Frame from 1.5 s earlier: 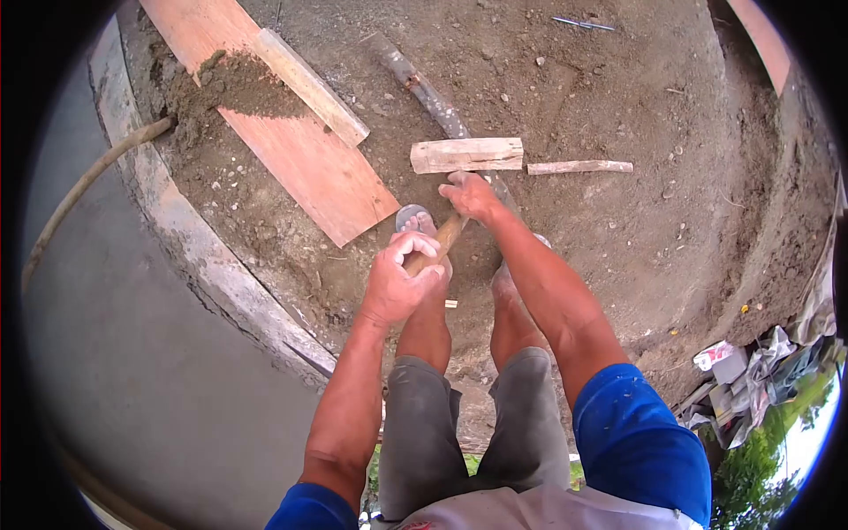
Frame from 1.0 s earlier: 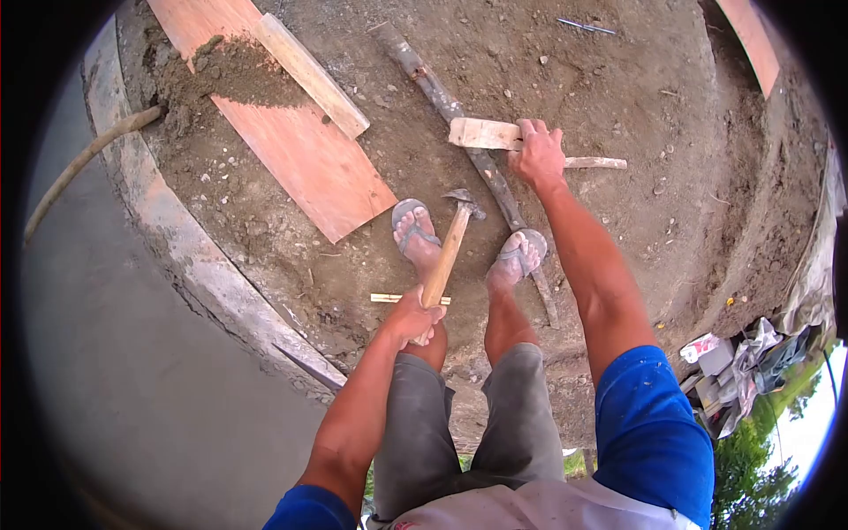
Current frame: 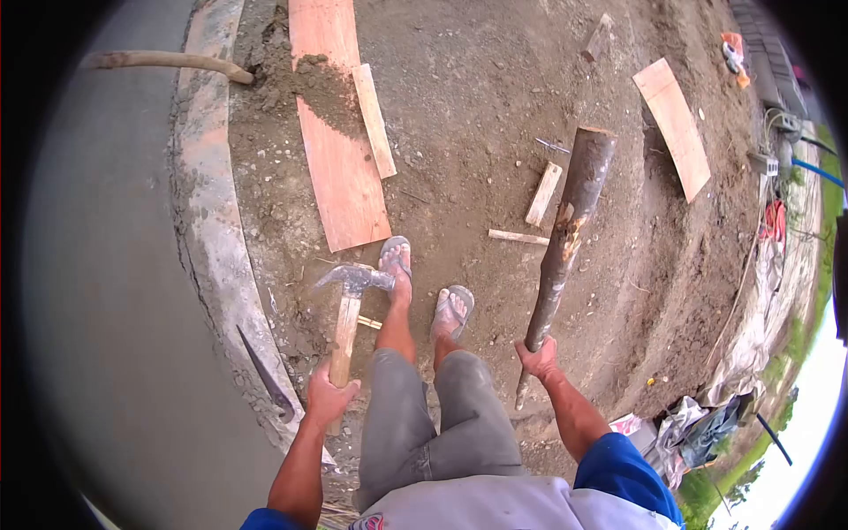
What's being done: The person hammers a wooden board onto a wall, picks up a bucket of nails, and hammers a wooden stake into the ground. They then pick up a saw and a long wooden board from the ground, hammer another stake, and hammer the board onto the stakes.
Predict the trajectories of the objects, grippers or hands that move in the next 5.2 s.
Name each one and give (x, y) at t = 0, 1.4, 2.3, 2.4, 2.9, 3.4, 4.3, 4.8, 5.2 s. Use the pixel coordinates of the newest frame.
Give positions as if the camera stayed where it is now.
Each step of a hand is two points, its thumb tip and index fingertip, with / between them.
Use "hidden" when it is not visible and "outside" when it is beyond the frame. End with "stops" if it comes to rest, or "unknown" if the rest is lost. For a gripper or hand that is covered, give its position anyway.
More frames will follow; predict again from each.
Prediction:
claw hammer with wooden handle: (346, 331) (453, 486) (482, 497) (478, 499) (425, 493) (430, 494) (364, 434) (318, 280) (318, 280)
long round wooden stake with bark: (558, 265) outside outside outside outside outside hidden (331, 349) (298, 334)
left hand: (355, 386)/(342, 375) outside outside outside outside outside outside (330, 459)/(326, 455) (286, 405)/(271, 401)
right hand: (517, 345)/(527, 347) outside outside outside outside outside outside (358, 313)/(351, 296) (272, 302)/(274, 292)

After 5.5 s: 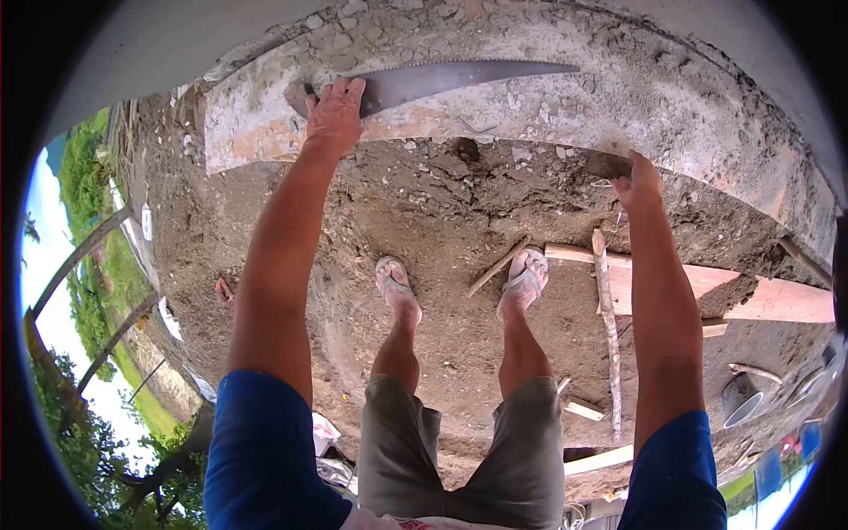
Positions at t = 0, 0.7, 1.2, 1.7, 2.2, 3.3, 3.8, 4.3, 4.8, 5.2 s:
hand saw: (424, 79) (493, 268) (480, 267) stops
long cement-stained plywood board: (517, 99) (549, 94) (538, 138) (433, 295) (270, 390) outside outside outside outside (184, 374)
left hand: (354, 123)/(359, 79) (405, 123)/(412, 126) (313, 172)/(329, 165) (262, 341)/(278, 332) (199, 428)/(205, 419) outside outside outside outside (275, 524)/(270, 510)
right hand: (632, 151)/(630, 162) (655, 159)/(656, 160) (736, 191)/(722, 196) (737, 282)/(727, 264) (533, 462)/(532, 431) outside outside outside outside (321, 470)/(322, 463)

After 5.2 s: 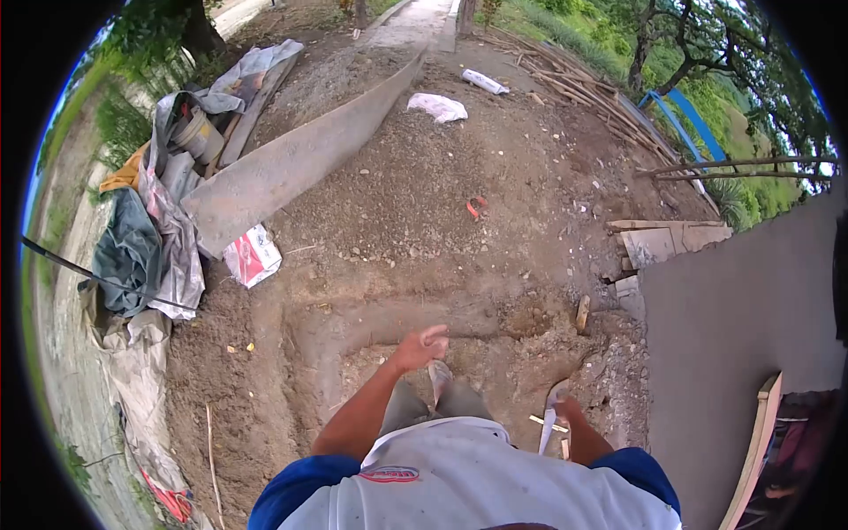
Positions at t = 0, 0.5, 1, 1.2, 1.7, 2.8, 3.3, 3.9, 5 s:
claw hammer with wooden handle: (567, 467) (567, 467) (567, 467) (567, 467) (567, 467) (567, 467) (567, 463) (563, 467) (593, 386)
long round wooden stake with bark: (540, 490) (540, 490) (540, 490) (540, 490) (540, 490) (542, 493) (561, 497) (576, 496) (752, 472)
left hand: (443, 344)/(444, 327) (469, 400)/(473, 383) (471, 417)/(468, 405) (542, 430)/(540, 421) (611, 414)/(609, 412) (610, 402)/(610, 401) (574, 451)/(581, 450) (572, 463)/(573, 459) (591, 393)/(590, 387)
right hand: (554, 401)/(558, 401) (517, 486)/(528, 478) (523, 524)/(526, 519) outside/(528, 528) (517, 513)/(514, 512) (540, 487)/(540, 494) (558, 498)/(555, 501) (573, 499)/(573, 499) (765, 475)/(769, 474)

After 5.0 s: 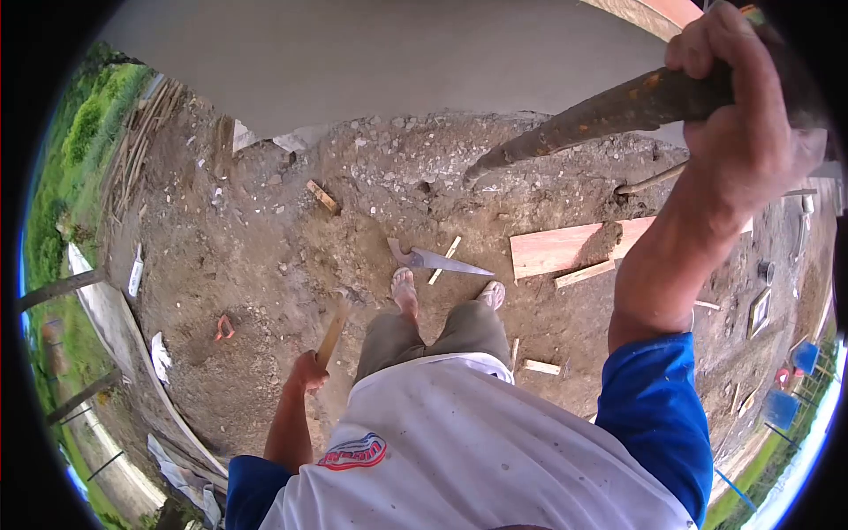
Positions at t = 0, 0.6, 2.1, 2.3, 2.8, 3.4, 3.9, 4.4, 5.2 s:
claw hammer with wooden handle: (330, 339) (332, 346) (233, 130) hidden hidden hidden hidden hidden hidden
long round wooden stake with bark: (636, 106) (560, 49) (467, 1) outside outside outside outside outside (474, 3)
left hand: (323, 378)/(319, 370) (334, 386)/(328, 377) (268, 236)/(248, 218) unknown
right hand: (720, 31)/(722, 4) outside outside outside outside (456, 5)/outside (455, 8)/(441, 1) (454, 11)/(441, 3) (455, 17)/outside

